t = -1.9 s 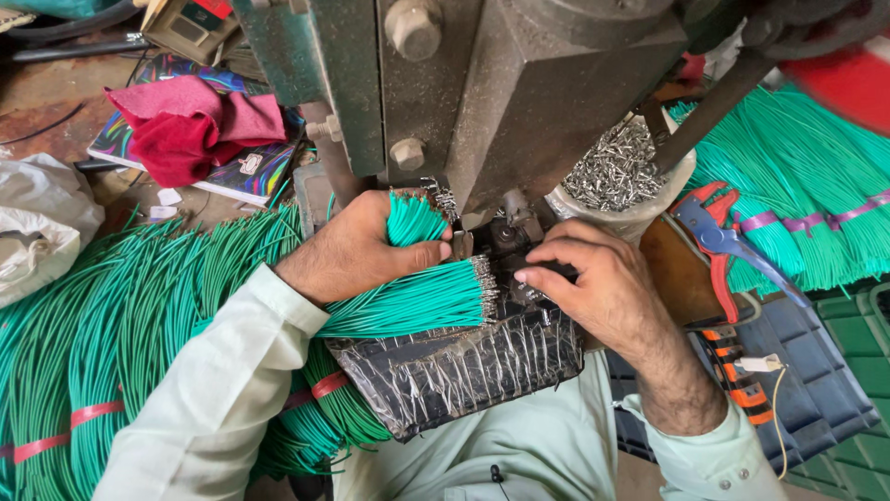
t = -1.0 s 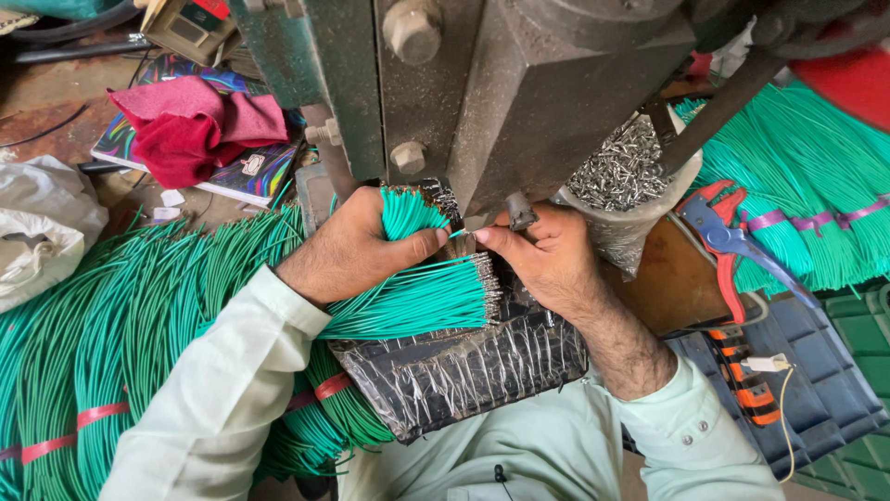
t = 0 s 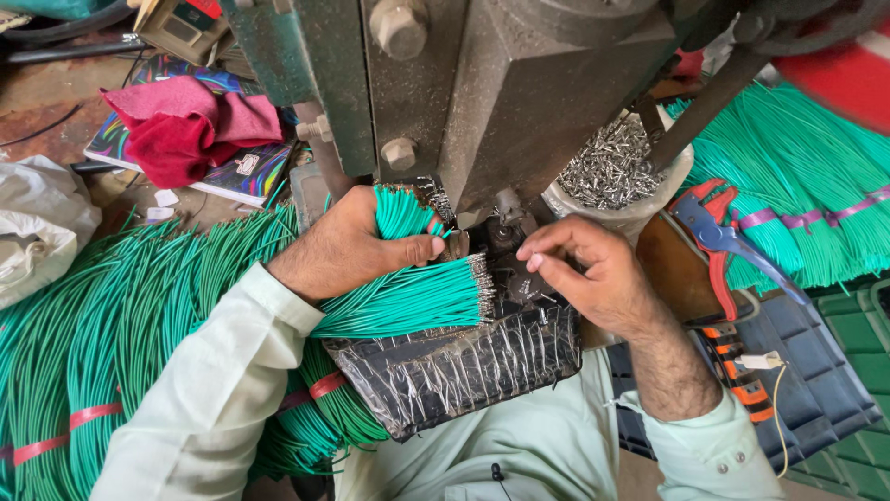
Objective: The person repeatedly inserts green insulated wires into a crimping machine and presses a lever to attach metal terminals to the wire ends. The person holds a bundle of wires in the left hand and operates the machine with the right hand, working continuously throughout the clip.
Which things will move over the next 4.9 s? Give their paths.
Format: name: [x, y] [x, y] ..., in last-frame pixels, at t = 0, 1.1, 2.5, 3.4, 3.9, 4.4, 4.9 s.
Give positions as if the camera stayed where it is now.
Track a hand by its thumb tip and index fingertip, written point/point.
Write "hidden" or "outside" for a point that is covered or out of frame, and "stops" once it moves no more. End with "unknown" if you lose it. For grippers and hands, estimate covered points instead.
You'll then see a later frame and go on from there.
right hand: [534, 260]/[531, 252] [519, 263]/[503, 258] [480, 233]/[480, 232] [487, 234]/[487, 230] [481, 232]/[483, 234] [535, 294]/[527, 282] [493, 234]/[490, 227]

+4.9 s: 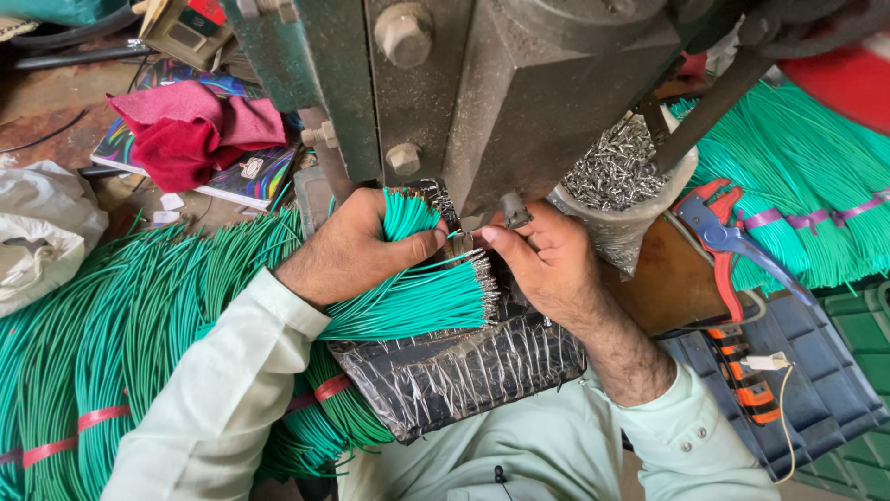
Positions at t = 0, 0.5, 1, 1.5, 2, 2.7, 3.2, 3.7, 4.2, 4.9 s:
bundle of green wires: [406, 218] [405, 218] [408, 215] [412, 217] [409, 221] [413, 221] [410, 219] [409, 222] [416, 234] [411, 218]
small metal terminal: [547, 320] [547, 320] [547, 320] [547, 320] [547, 320] [545, 317] [495, 219] hidden hidden hidden
pinch of metal terminals: hidden hidden hidden hidden hidden hidden hidden hidden [591, 183] [582, 213]
left hand: [439, 241]/[441, 240] [441, 245]/[427, 252] [441, 243]/[439, 244] [439, 247]/[434, 251] [442, 248]/[436, 251] [445, 251]/[434, 253] [443, 246]/[434, 250] [439, 246]/[431, 251] [443, 271]/[440, 239] [442, 253]/[432, 247]
right hand: [494, 235]/[491, 228] [484, 236]/[481, 231] [561, 309]/[551, 296] [515, 232]/[506, 227] [481, 239]/[484, 236] [548, 313]/[546, 296] [506, 237]/[499, 225] [482, 235]/[482, 234] [573, 182]/[567, 166] [587, 213]/[579, 203]

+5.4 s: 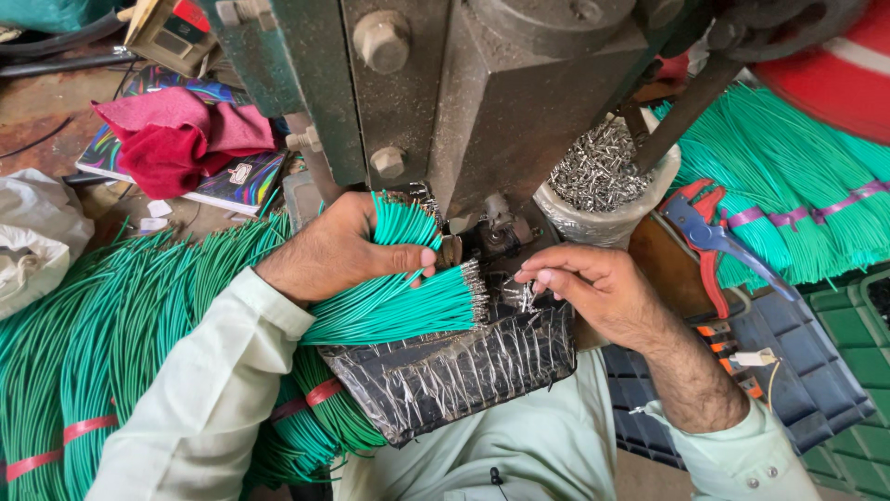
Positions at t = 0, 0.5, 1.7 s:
right hand: [542, 280]/[523, 271] [535, 290]/[526, 276] [475, 242]/[476, 239]

